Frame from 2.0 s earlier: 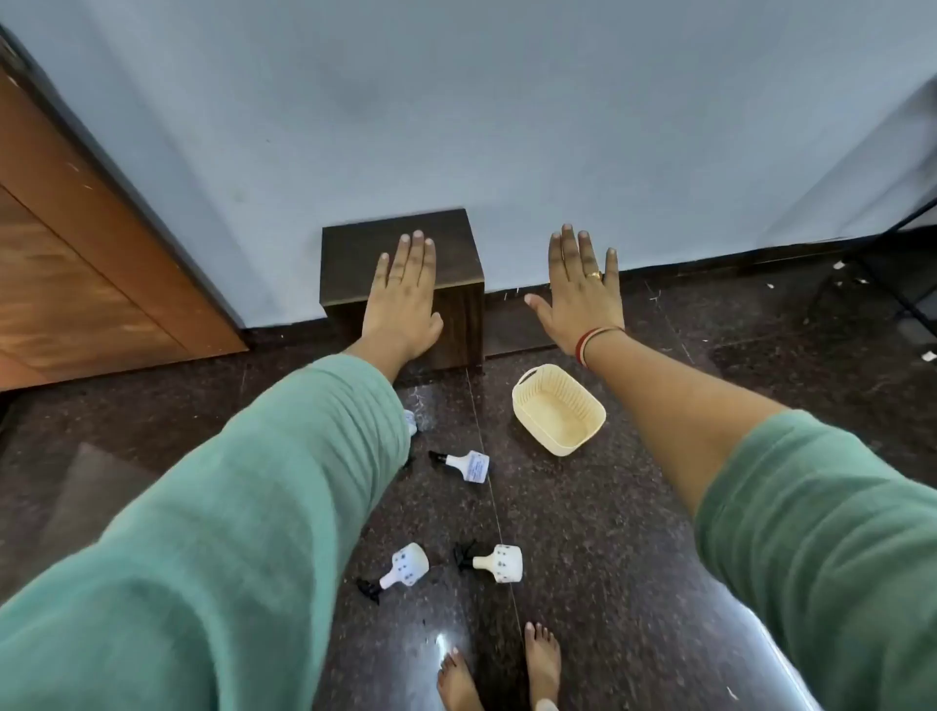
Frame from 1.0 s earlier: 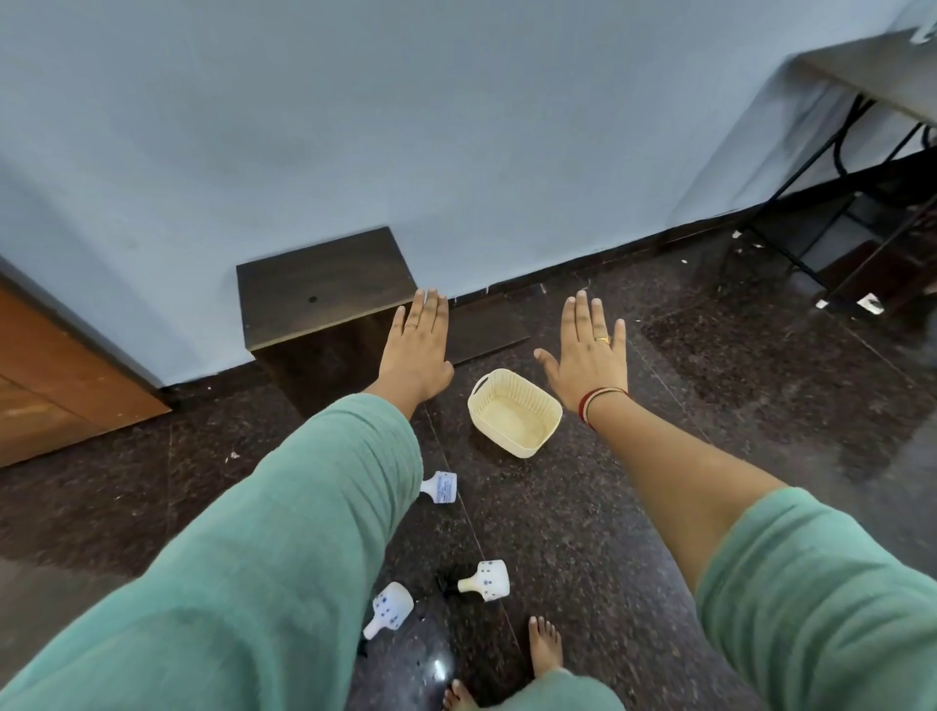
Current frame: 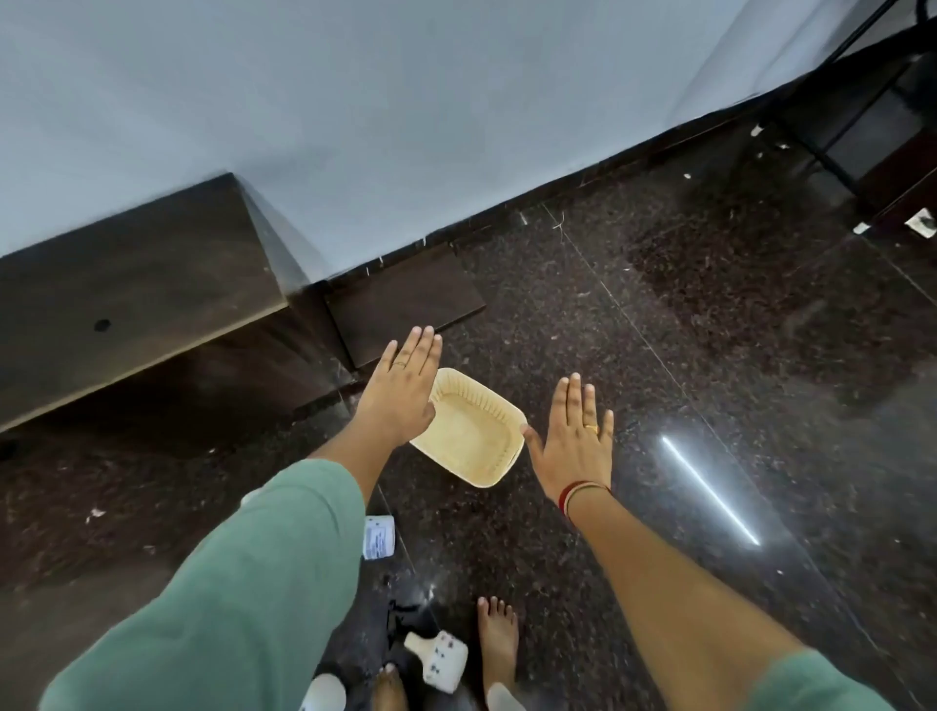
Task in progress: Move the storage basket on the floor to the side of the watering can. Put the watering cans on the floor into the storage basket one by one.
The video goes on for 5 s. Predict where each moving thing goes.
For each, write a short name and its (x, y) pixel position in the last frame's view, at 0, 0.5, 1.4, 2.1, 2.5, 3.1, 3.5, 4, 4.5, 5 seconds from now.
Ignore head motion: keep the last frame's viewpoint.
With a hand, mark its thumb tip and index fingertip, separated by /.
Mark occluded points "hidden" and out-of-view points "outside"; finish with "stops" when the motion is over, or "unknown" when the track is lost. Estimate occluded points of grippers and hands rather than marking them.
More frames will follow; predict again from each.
cream plastic storage basket: (470, 428) (470, 428) (467, 432) (315, 536) (310, 621) (424, 592) (481, 564) (479, 551) stops
left hand: (435, 389)/(436, 332) (445, 411)/(450, 374) (403, 422)/(409, 387) (232, 580)/(214, 546) (230, 679)/(210, 652) (347, 639)/(340, 618) (411, 597)/(404, 572) (415, 576)/(409, 554) (410, 583)/(388, 567) (402, 655)/(380, 652)
right hand: (528, 420)/(568, 378) (505, 432)/(533, 409) (514, 456)/(516, 456) (387, 520)/(388, 517) (380, 594)/(384, 592) (491, 577)/(493, 570) (541, 555)/(544, 549) (537, 550)/(537, 544) (505, 550)/(528, 525) (426, 681)/(422, 651)

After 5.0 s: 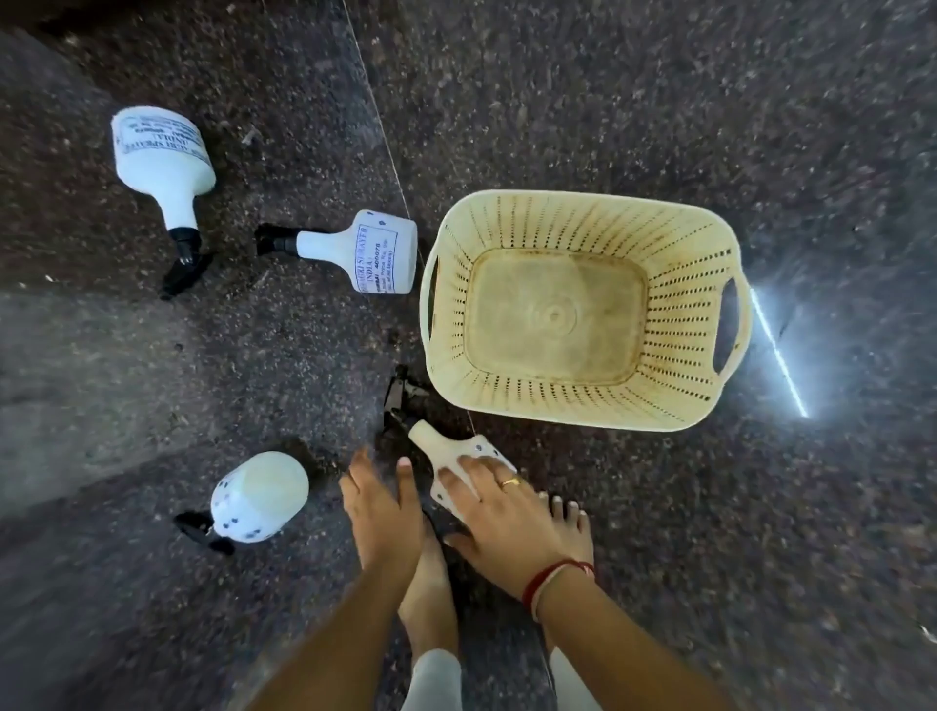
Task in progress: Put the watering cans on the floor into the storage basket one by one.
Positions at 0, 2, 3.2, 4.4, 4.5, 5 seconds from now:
white spray bottle with black nozzle: (460, 462) (500, 334) (463, 343) (463, 343) (463, 343) (496, 336)
white spray bottle with black nozzle: (255, 498) (255, 498) (264, 496) (541, 180) (573, 195) (604, 266)
left hand: (404, 460)/(367, 445) (476, 379)/(463, 325) (229, 494)/(265, 508) (556, 191)/(542, 152) (600, 213)/(590, 159) (524, 375)/(488, 326)
right hand: (444, 518)/(441, 463) (488, 320)/(498, 321) (282, 441)/(297, 376) (597, 5)/(598, 47) (664, 80)/(665, 98) (696, 211)/(717, 209)

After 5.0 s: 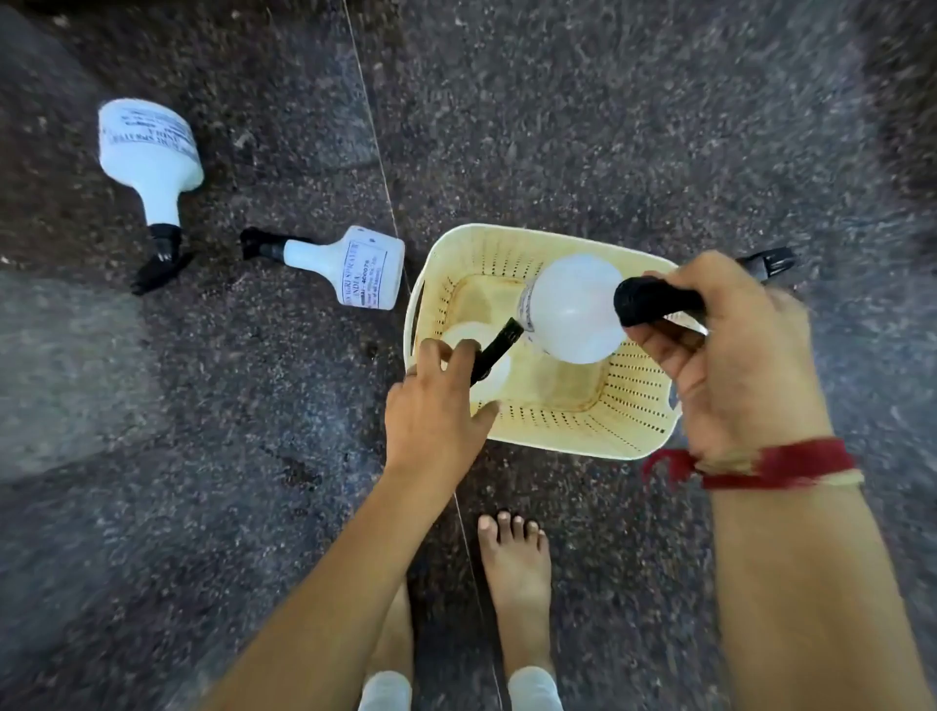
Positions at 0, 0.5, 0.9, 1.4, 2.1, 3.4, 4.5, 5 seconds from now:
white spray bottle with black nozzle: (583, 306) (526, 300) stops
white spray bottle with black nozzle: (354, 265) (354, 265) (354, 265) (327, 263) (311, 282) (594, 387) (551, 380) (551, 380)
left hand: (500, 398)/(470, 349) (479, 375)/(479, 350) (489, 382)/(470, 322) (311, 333)/(260, 287) (336, 341)/(248, 282) (593, 457)/(557, 348) (514, 409)/(519, 397) (202, 261)/(125, 228)
right hand: (667, 270)/(684, 271) (545, 270)/(554, 271) (550, 256)/(563, 275) (284, 281)/(294, 212) (255, 276)/(286, 237) (636, 377)/(644, 385) (535, 325)/(680, 275) (167, 309)/(154, 217)

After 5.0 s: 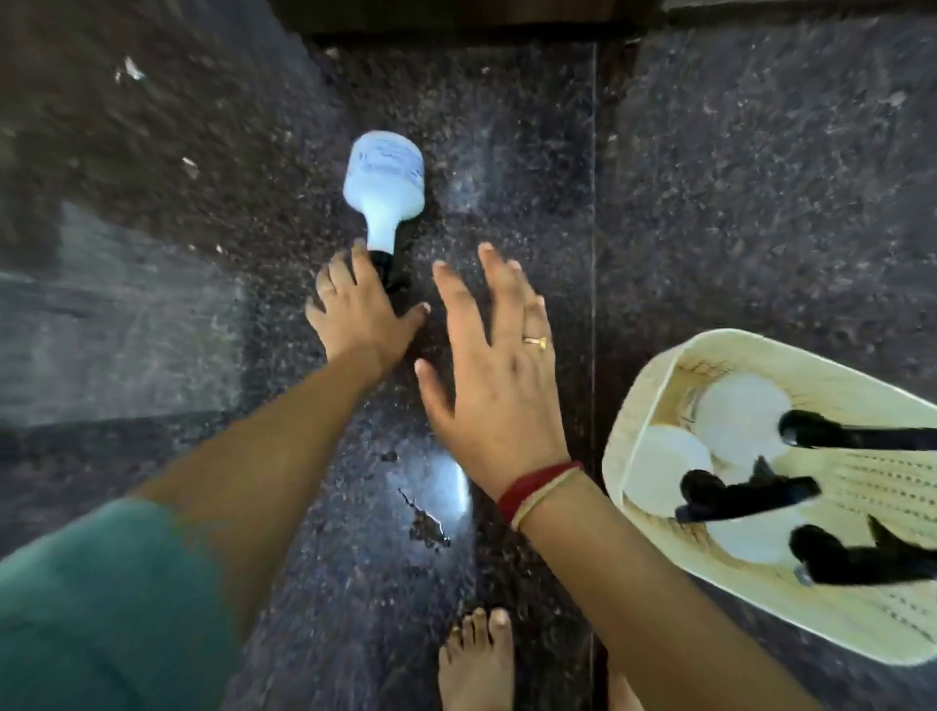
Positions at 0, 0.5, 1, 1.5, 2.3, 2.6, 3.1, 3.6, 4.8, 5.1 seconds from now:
white spray bottle with black nozzle: (671, 472) (671, 472) (671, 472) (671, 472) (671, 472) (671, 472) (671, 472) (671, 472) (681, 478) (687, 482)
white spray bottle with black nozzle: (747, 419) (747, 419) (747, 419) (767, 422) (803, 428) (783, 427) (775, 431) (781, 431) (808, 441) (808, 441)
white spray bottle with black nozzle: (384, 185) (379, 192) (706, 290) outside outside (902, 481) (889, 480) (888, 477) (878, 478) (878, 478)
left hand: (414, 296)/(354, 250) (399, 257)/(388, 226) (789, 190)/(786, 189) unknown
right hand: (427, 359)/(447, 265) (453, 394)/(477, 317) (666, 305)/(816, 130) outside outside outside outside outside (819, 529)/(823, 537) (848, 542)/(864, 542)

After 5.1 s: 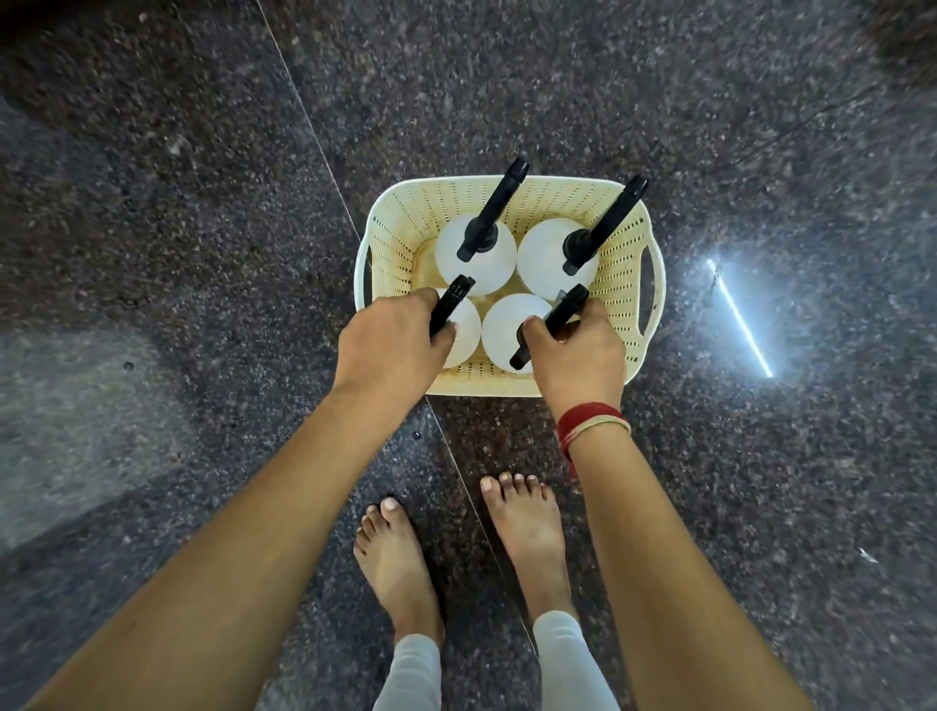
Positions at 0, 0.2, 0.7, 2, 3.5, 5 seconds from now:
white spray bottle with black nozzle: (518, 331) (518, 331) (515, 329) (515, 332) (499, 312) (499, 312)
left hand: (456, 317)/(432, 309) (448, 321)/(452, 305) (394, 346)/(446, 341) (447, 317)/(417, 326) (512, 192)/(470, 164) (482, 142)/(466, 162)
right hand: (533, 316)/(557, 312) (529, 316)/(554, 310) (526, 316)/(547, 311) (531, 318)/(549, 301) (570, 227)/(594, 199) (662, 192)/(685, 195)

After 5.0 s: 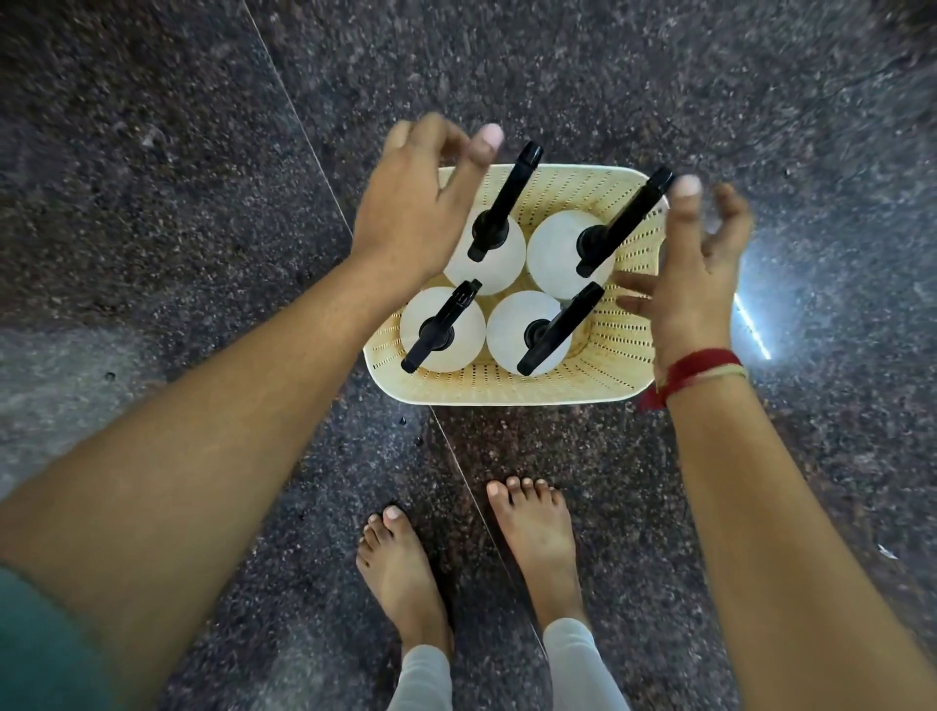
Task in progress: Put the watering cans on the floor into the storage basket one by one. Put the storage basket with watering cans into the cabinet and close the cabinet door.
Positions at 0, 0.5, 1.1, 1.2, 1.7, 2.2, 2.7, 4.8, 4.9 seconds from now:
cream plastic storage basket: (515, 284) (515, 283) (519, 289) (511, 293) (440, 176) hidden hidden hidden hidden
left hand: (488, 128)/(468, 150) (385, 295)/(400, 280) (377, 302)/(400, 282) (370, 307)/(393, 286) (141, 242)/(185, 191) unknown
right hand: (692, 180)/(711, 183) (616, 333)/(616, 316) (629, 341)/(616, 303) (629, 340)/(616, 301) (744, 230)/(691, 182) unknown

